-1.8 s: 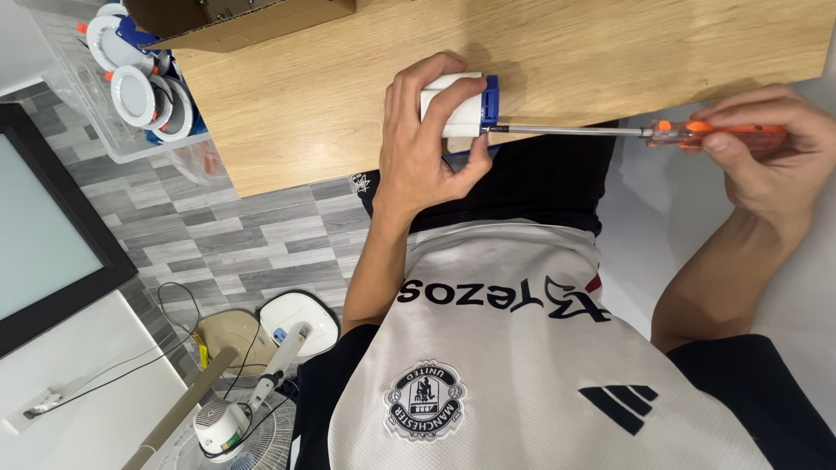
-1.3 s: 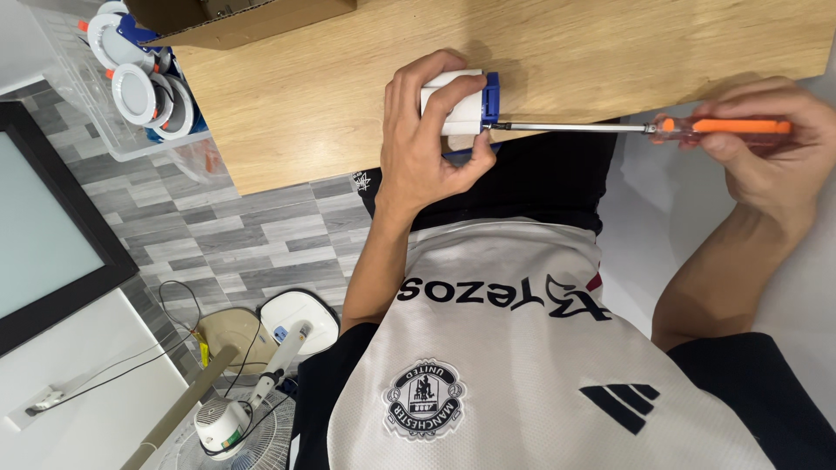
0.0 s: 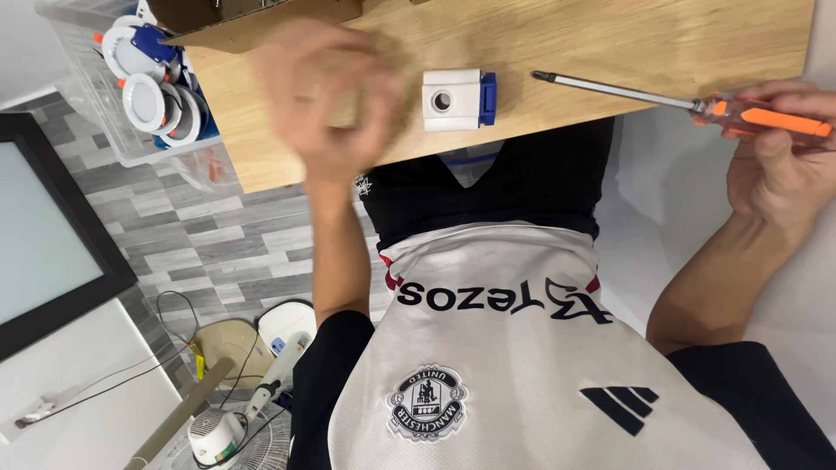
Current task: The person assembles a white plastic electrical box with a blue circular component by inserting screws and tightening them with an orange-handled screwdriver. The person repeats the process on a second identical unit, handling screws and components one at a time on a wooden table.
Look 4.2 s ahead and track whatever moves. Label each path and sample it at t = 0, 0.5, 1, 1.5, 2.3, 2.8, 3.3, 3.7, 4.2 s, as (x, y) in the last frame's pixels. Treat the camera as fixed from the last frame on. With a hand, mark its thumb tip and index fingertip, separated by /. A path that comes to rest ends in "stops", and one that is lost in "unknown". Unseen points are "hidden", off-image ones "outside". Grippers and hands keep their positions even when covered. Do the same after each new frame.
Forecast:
orange-handled screwdriver: (686, 104) (718, 71) (647, 98) (622, 96) (599, 119) (597, 120) (600, 118) (607, 115) (608, 117)
white plastic electrical box: (451, 101) (459, 108) (435, 99) (423, 103) stops
blue circular socket component: (487, 99) (478, 99) (455, 89) (444, 96) (450, 106) stops
left hand: (391, 74)/(390, 66) (505, 137)/(475, 76) (471, 127)/(462, 96) (471, 130)/(453, 99) (469, 137)/(456, 111) stops
right hand: (778, 136)/(787, 104) (786, 87)/(752, 94) (749, 97)/(735, 79) (721, 76)/(710, 68) (648, 130)/(663, 96) (656, 115)/(658, 89) (674, 91)/(662, 99) (663, 140)/(675, 99) (648, 138)/(683, 102)

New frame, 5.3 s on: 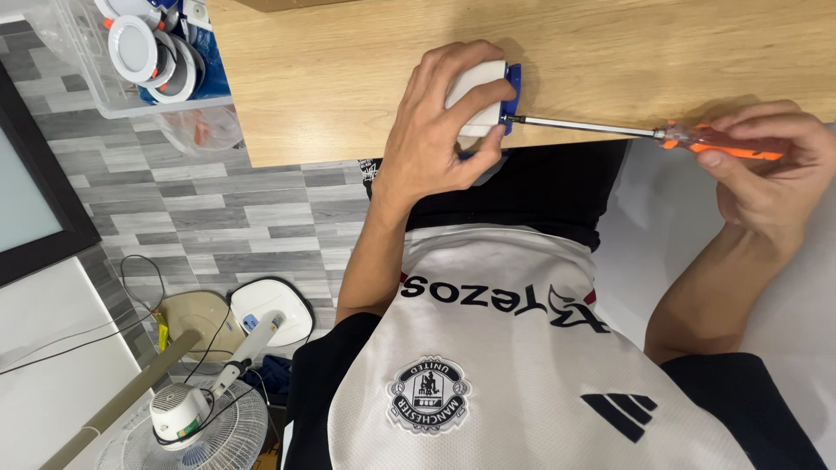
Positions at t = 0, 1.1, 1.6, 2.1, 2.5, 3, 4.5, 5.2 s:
orange-handled screwdriver: (653, 133) (655, 135) (654, 131) (658, 135) (682, 140) (692, 128) (665, 139) (659, 137)
small metal screw: (504, 119) (504, 119) (504, 119) (506, 117) (524, 124) hidden hidden hidden
left hand: (506, 130)/(513, 102) (504, 128)/(511, 103) (506, 129)/(511, 102) (511, 125)/(512, 103) (518, 130)/(512, 124) outside (520, 125)/(526, 106) (519, 127)/(528, 108)
right hand: (701, 156)/(735, 135) (694, 146)/(752, 108) (697, 140)/(741, 101) (707, 136)/(733, 115) (746, 145)/(773, 131) (770, 157)/(784, 138) (755, 148)/(762, 133) (759, 116)/(730, 112)

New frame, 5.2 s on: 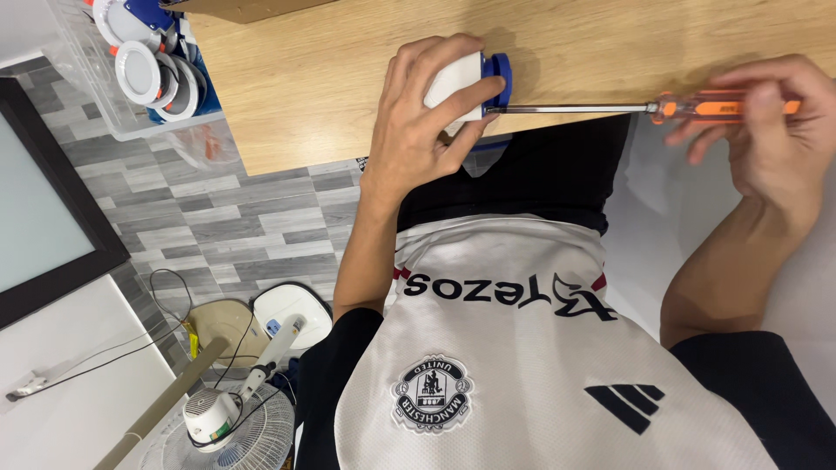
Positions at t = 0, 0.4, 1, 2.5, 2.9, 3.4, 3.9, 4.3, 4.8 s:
left hand: (496, 111)/(502, 90) (494, 111)/(501, 90) (496, 108)/(498, 97) (491, 119)/(495, 99) (486, 122)/(492, 102) (486, 123)/(491, 106) (486, 125)/(491, 107) (489, 121)/(493, 106) (495, 121)/(498, 107)
right hand: (749, 75)/(722, 75) (686, 124)/(705, 104) (678, 139)/(730, 81) (697, 119)/(731, 91) (710, 96)/(719, 71) (703, 97)/(718, 71) (732, 74)/(729, 50) (736, 77)/(721, 63) (712, 121)/(760, 101)

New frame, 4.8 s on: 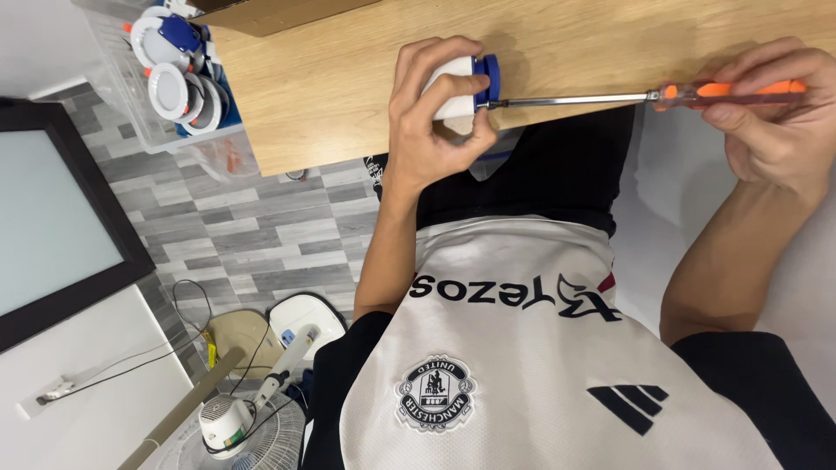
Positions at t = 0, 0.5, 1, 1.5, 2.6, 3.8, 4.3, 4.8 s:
orange-handled screwdriver: (649, 97) (674, 105) (705, 85) (701, 60) (639, 74) (627, 94) stops
blue circular socket component: (489, 81) (484, 84) (484, 84) (486, 82) (472, 66) stops
small metal screw: hidden hidden hidden hidden (468, 90) (477, 108) stops
left hand: (486, 110)/(487, 96) (495, 115)/(492, 113) outside/(250, 4) (504, 115)/(469, 57) (480, 98)/(473, 82) (485, 99)/(480, 87) (481, 100)/(480, 87) (472, 104)/(478, 88)
right hand: (700, 105)/(744, 82) (733, 134)/(772, 138) (770, 120)/(816, 114) (806, 81)/(822, 56) (739, 55)/(738, 23) (679, 96)/(686, 65) (667, 90)/(694, 51) (663, 88)/(688, 54)

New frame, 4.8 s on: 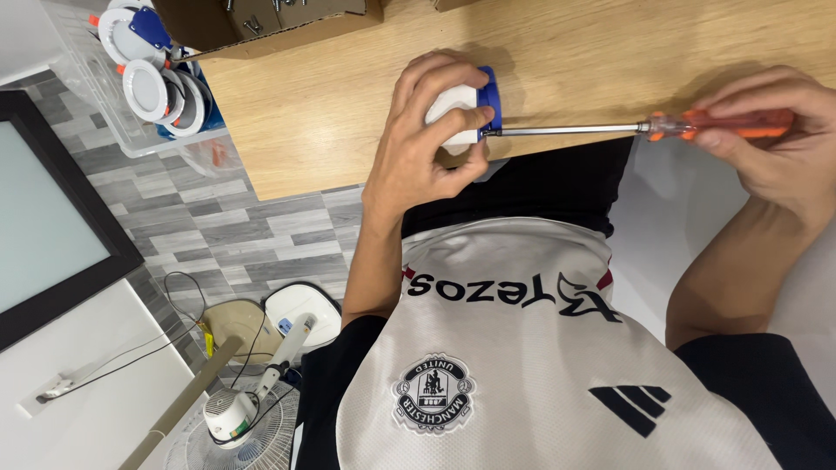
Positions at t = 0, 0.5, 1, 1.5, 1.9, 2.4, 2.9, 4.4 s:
orange-handled screwdriver: (643, 127) (643, 126) (643, 124) (642, 126) (645, 117) (643, 119) (642, 128) (711, 80)
blue circular socket component: (489, 99) (492, 99) (492, 99) (492, 99) (493, 99) (492, 99) (491, 98) (470, 115)
left hand: (482, 139)/(490, 126) (480, 138)/(495, 125) (481, 140)/(493, 124) (485, 143)/(493, 126) (486, 143)/(494, 127) (482, 145)/(491, 128) (480, 146)/(491, 128) (434, 123)/(437, 121)
right hand: (679, 126)/(707, 93) (685, 116)/(707, 87) (694, 101)/(713, 72) (712, 102)/(705, 71) (682, 123)/(731, 96) (693, 99)/(727, 69) (711, 91)/(722, 63) (783, 95)/(780, 71)

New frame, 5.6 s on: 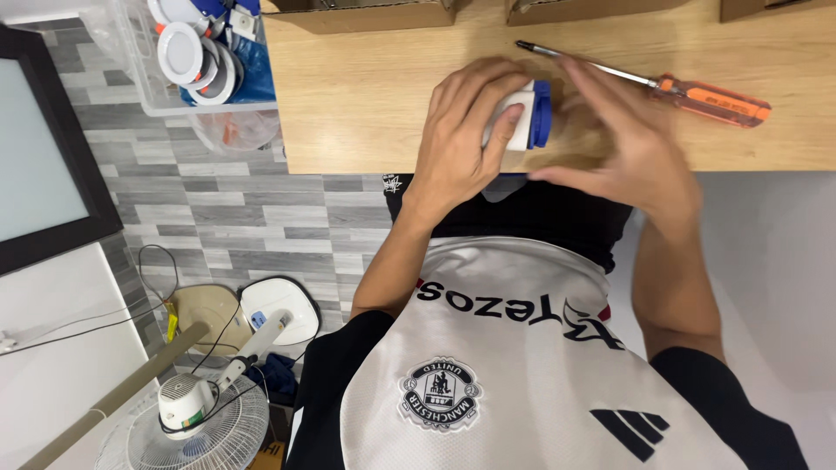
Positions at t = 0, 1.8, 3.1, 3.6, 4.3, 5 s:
orange-handled screwdriver: (647, 82) (647, 82) (634, 131) (576, 212) (567, 225) (566, 212)
white plastic electrical box: (509, 116) (455, 89) stops
blue circular socket component: (539, 114) (765, 225) (514, 151) (542, 130) (554, 123) (551, 115)
right hand: (537, 175)/(572, 74) (733, 256)/(818, 200) (647, 140)/(640, 125) (585, 229)/(586, 199) (587, 238)/(580, 199) (583, 227)/(583, 185)

